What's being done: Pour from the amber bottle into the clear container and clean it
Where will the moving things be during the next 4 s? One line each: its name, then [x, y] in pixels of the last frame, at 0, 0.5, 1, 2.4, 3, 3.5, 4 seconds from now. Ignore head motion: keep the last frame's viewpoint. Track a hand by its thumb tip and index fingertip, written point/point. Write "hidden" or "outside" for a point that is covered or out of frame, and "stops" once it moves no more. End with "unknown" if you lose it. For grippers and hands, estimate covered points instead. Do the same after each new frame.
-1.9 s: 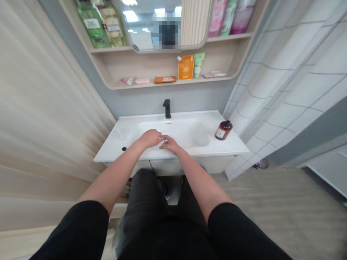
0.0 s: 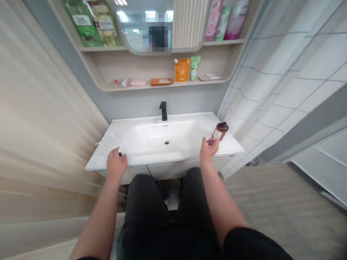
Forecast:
amber bottle with white label: [220, 131] [220, 131] [218, 131] [169, 148] stops
small black bottle cap: [120, 154] hidden hidden [170, 142] stops
left hand: [125, 155]/[119, 148] [125, 154]/[119, 148] [122, 155]/[123, 151] [169, 141]/[168, 140] [167, 142]/[167, 137] [169, 142]/[170, 140] [167, 143]/[166, 136]
right hand: [204, 138]/[207, 139] [214, 129]/[228, 125] [212, 131]/[223, 125] [161, 156]/[168, 139] stops

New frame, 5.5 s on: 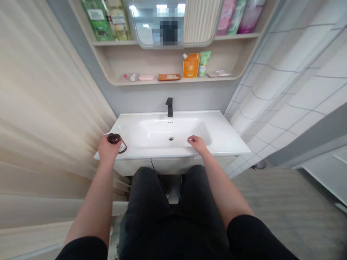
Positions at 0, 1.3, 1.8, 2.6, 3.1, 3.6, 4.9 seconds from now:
clear plastic dispenser bottle: [123, 131] [123, 130] [150, 126] [172, 143] stops
white pump head with tube: hidden hidden [148, 121] [171, 140] stops
left hand: [121, 142]/[111, 136] [128, 123]/[124, 123] [148, 124]/[148, 122] [172, 143]/[172, 139] [172, 144]/[169, 139] [172, 144]/[169, 139] [173, 142]/[171, 134]
right hand: [188, 140]/[188, 140] [188, 142]/[186, 143] [187, 142]/[185, 143] [173, 151]/[171, 140] [169, 152]/[171, 142] stops

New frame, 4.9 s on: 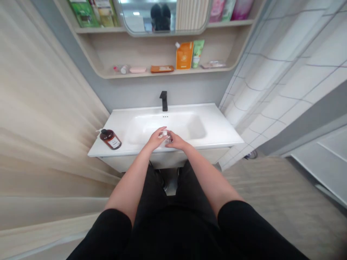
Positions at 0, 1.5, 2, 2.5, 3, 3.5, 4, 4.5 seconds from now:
amber bottle with white label: [111, 139] [111, 139] [111, 139] [111, 139] [112, 137] [133, 140] [137, 135] [157, 135]
small black bottle cap: [104, 131] [104, 131] [104, 131] [104, 131] [107, 131] [128, 132] [134, 128] [156, 127]
clear plastic dispenser bottle: [166, 139] [165, 139] [166, 139] [165, 138] [165, 139] [182, 130] [222, 130] [220, 131]
white pump head with tube: [165, 133] [79, 150] [95, 141] [97, 141] [98, 140] stops
left hand: [168, 136]/[166, 128] [85, 151]/[73, 155] [98, 144]/[94, 148] [91, 143]/[92, 144] [121, 138]/[105, 131] [139, 140]/[127, 132] [143, 137]/[133, 130] [162, 139]/[155, 128]
right hand: [165, 146]/[164, 135] [166, 146]/[166, 136] [166, 146]/[166, 136] [166, 146]/[166, 136] [167, 146]/[167, 136] [180, 136]/[185, 127] [216, 130]/[231, 125] [159, 140]/[159, 127]

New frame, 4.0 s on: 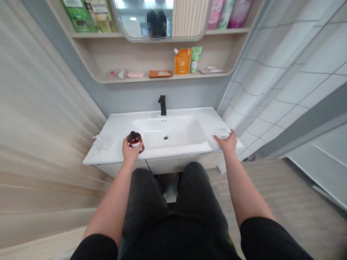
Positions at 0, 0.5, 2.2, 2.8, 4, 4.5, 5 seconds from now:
amber bottle with white label: [136, 142] [156, 141] [162, 145] [162, 144] [163, 141] [151, 136] [145, 136]
small black bottle cap: [133, 134] [155, 133] [161, 134] hidden [112, 153] stops
left hand: [142, 143]/[132, 136] [161, 145]/[154, 134] [164, 135]/[163, 130] [129, 136]/[125, 134] [170, 143]/[163, 135] [158, 137]/[151, 132] [152, 137]/[146, 133]
right hand: [216, 135]/[230, 130] [158, 147]/[158, 132] [158, 150]/[157, 138] [159, 151]/[158, 139] [158, 149]/[158, 140] [175, 147]/[177, 137] [213, 135]/[232, 128]

